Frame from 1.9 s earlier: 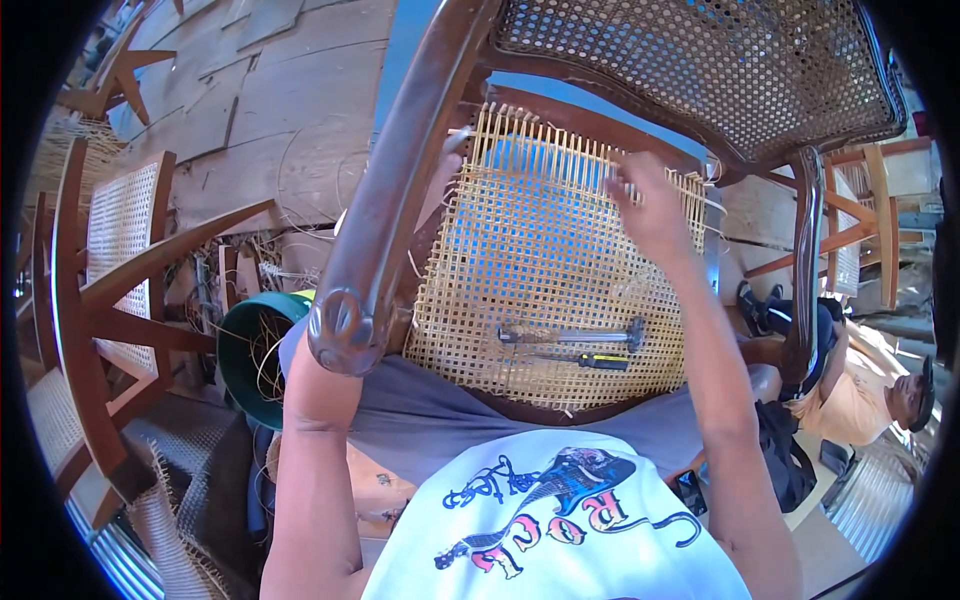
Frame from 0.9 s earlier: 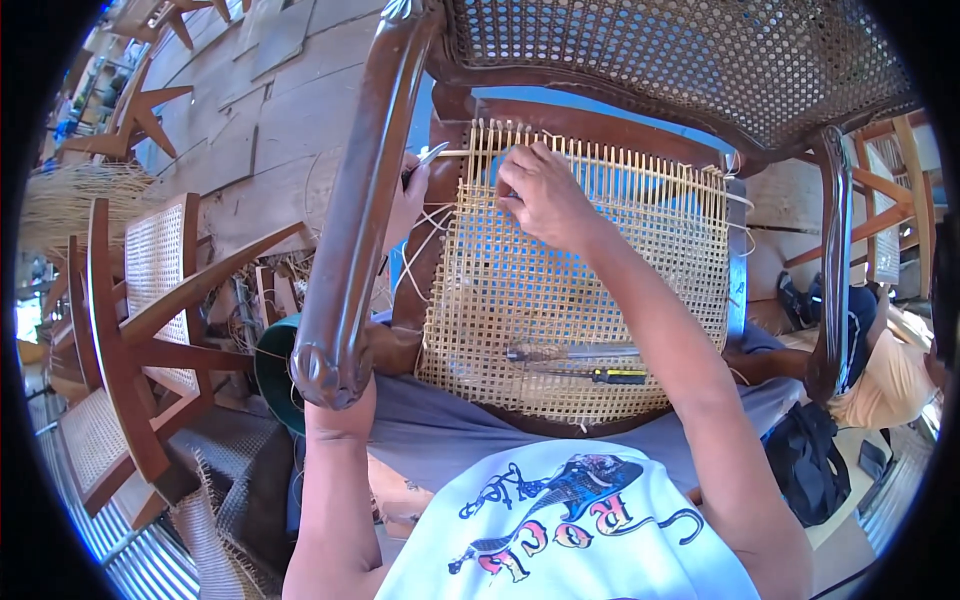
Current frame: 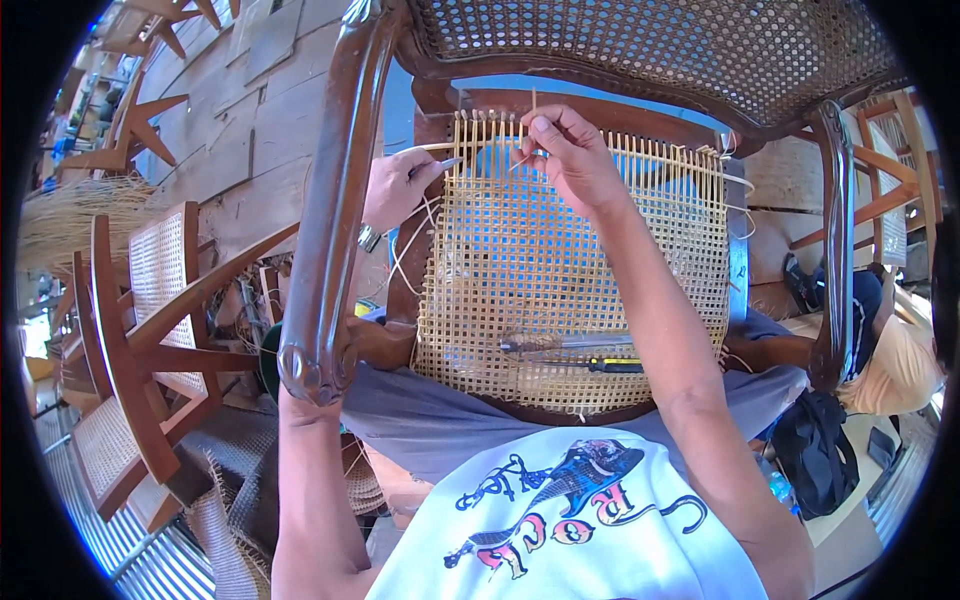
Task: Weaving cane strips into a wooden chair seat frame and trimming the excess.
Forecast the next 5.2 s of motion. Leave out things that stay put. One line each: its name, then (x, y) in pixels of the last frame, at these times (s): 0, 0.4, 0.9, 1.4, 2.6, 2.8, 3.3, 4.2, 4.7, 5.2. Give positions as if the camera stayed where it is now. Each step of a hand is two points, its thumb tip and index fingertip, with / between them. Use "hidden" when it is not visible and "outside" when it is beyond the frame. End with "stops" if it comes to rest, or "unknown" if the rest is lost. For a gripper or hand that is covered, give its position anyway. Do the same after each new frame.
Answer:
metal cutting pliers: (438, 167) (457, 162) (458, 168) (459, 173) (480, 162) (474, 165) hidden hidden hidden hidden
thin cane strand: (533, 132) (522, 141) (490, 139) (480, 141) (499, 139) (496, 140) (510, 134) (524, 141) (524, 137) (526, 149)
left hand: (441, 165)/(435, 162) (454, 161)/(445, 160) (458, 160)/(455, 161) (467, 174)/(459, 170) (479, 168)/(470, 167) (482, 168)/(465, 169) (479, 162)/(476, 159) (493, 152)/(492, 149) (491, 155)/(493, 150) (482, 159)/(478, 153)
right hand: (539, 124)/(529, 124) (523, 142)/(526, 144) (495, 141)/(507, 138) (488, 139)/(514, 139) (502, 137)/(523, 137) (502, 140)/(523, 137) (511, 135)/(533, 135) (522, 139)/(545, 134) (517, 138)/(541, 136) (524, 158)/(540, 155)

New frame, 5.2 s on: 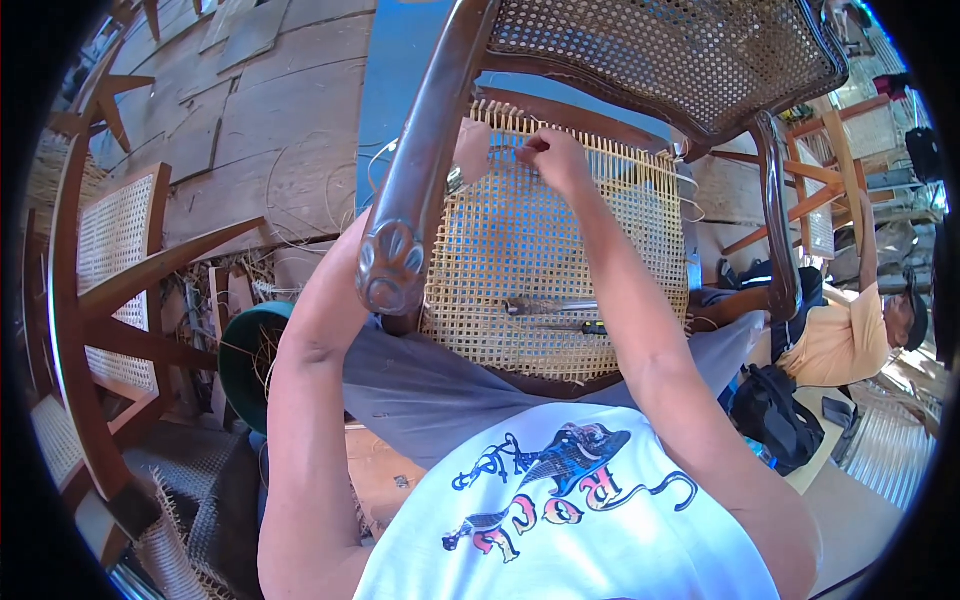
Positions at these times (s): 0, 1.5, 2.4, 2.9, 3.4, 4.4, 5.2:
thin cane strand: (523, 145) (501, 136) (486, 143) (500, 134) (502, 126) (487, 132) (488, 137)
left hand: (482, 151)/(478, 145) (433, 153)/(424, 147) (433, 133)/(421, 128) (426, 145)/(410, 143) (488, 116)/(481, 132) (463, 139)/(457, 144) (463, 156)/(445, 156)
right hand: (521, 153)/(534, 152) (533, 159)/(536, 129) (498, 123)/(496, 123) (498, 132)/(501, 136) (505, 125)/(505, 125) (478, 127)/(489, 130) (488, 136)/(501, 136)

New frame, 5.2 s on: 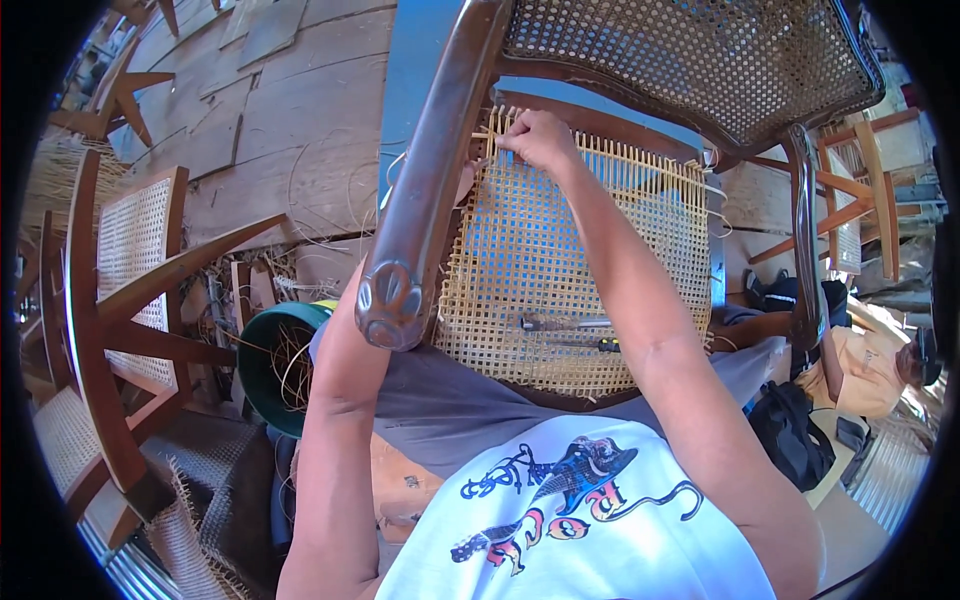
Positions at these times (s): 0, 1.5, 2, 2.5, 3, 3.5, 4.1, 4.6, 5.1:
metal cutting pliers: hidden hidden hidden (462, 156) hidden hidden (485, 156) (460, 142) (433, 128)
thin cane strand: (498, 142) (523, 150) (513, 152) (508, 152) (512, 158) (511, 159) (501, 152) (510, 151) (522, 156)
left hand: (473, 162)/(453, 163) (476, 152)/(472, 145) (468, 151)/(468, 140) (448, 156)/(444, 155) (448, 158)/(441, 158) (440, 194)/(432, 195) (477, 154)/(460, 158) (484, 144)/(467, 147) (415, 153)/(399, 152)
right hand: (497, 142)/(511, 141) (519, 158)/(529, 155) (510, 155)/(522, 153) (512, 154)/(521, 152) (513, 158)/(523, 160) (511, 158)/(520, 161) (505, 155)/(515, 155) (508, 153)/(519, 154) (512, 168)/(517, 160)

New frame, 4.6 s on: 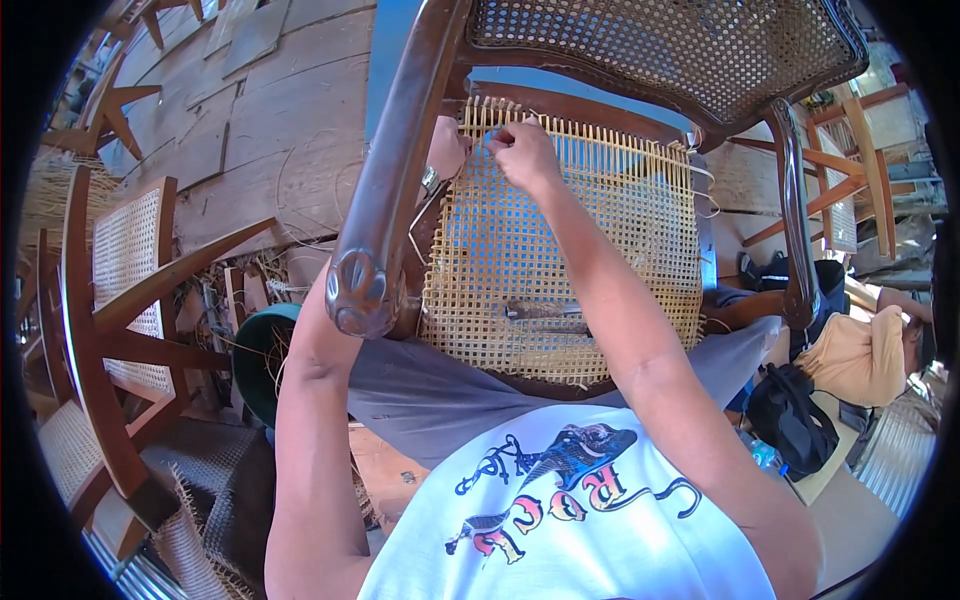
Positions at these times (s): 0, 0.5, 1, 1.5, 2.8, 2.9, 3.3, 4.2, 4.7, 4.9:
metal cutting pliers: (440, 136) (412, 123) (381, 111) hidden hidden hidden hidden hidden (444, 117) (443, 118)
thin cane strand: (490, 142) (503, 146) (445, 150) (462, 123) (467, 133) (470, 133) (479, 134) (458, 135) stops
left hand: (464, 136)/(448, 141) (396, 149)/(381, 149) (369, 115)/(365, 126) (415, 143)/(409, 136) (426, 138)/(420, 139) (424, 168)/(421, 168) (454, 141)/(448, 143) (415, 120)/(405, 118) (431, 113)/(425, 116) (422, 112)/(417, 115)
right hand: (489, 144)/(501, 144) (493, 158)/(498, 151) (445, 154)/(445, 144) (470, 116)/(468, 111) (468, 132)/(476, 138) (470, 132)/(479, 140) (474, 134)/(485, 139) (466, 133)/(472, 142) stops

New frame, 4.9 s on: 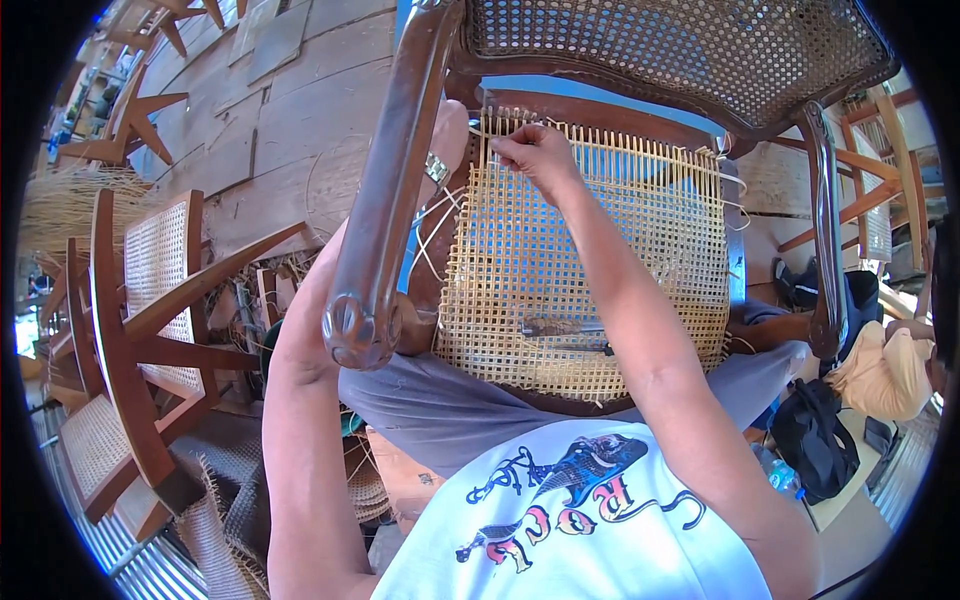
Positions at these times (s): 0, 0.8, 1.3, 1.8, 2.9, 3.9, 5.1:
metal cutting pliers: (470, 126) (470, 133) (464, 153) hidden hidden hidden hidden
left hand: (447, 121)/(443, 124) (468, 134)/(453, 130) (463, 153)/(445, 153) (469, 132)/(469, 134) (472, 161)/(452, 161) (476, 152)/(466, 156) (474, 151)/(468, 146)
right hand: (492, 142)/(500, 147) (502, 141)/(508, 149) (492, 139)/(511, 150) (497, 139)/(511, 148) (487, 141)/(509, 147) (497, 140)/(514, 145) (505, 150)/(515, 121)

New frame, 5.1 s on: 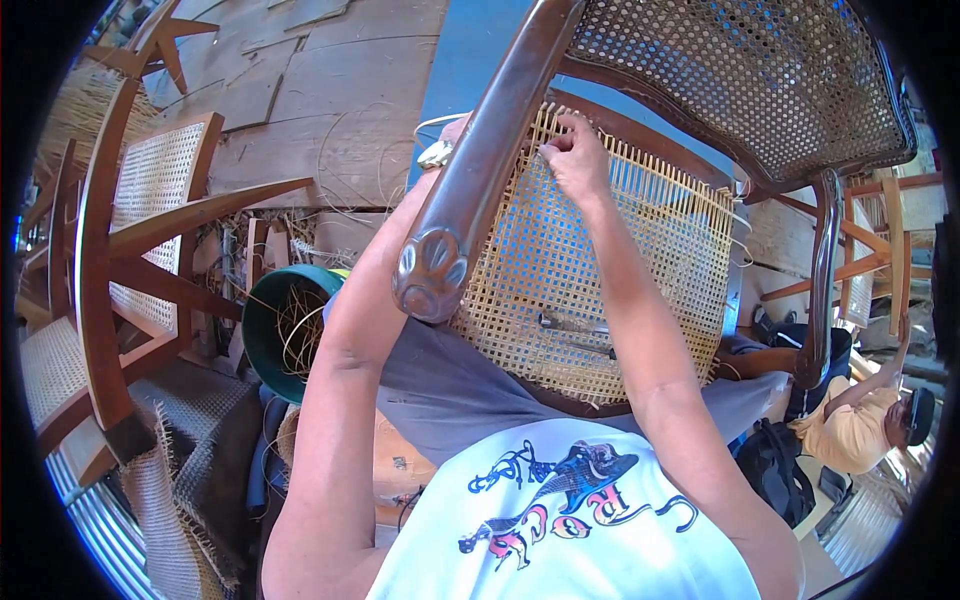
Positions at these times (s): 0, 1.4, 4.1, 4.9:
metal cutting pliers: hidden hidden (451, 124) (242, 182)
left hand: (509, 141)/(503, 136) (480, 142)/(462, 154) (456, 126)/(443, 129) (215, 149)/(233, 144)
right hand: (545, 147)/(559, 122) (544, 217)/(554, 192) (523, 171)/(521, 168) (808, 240)/(799, 242)

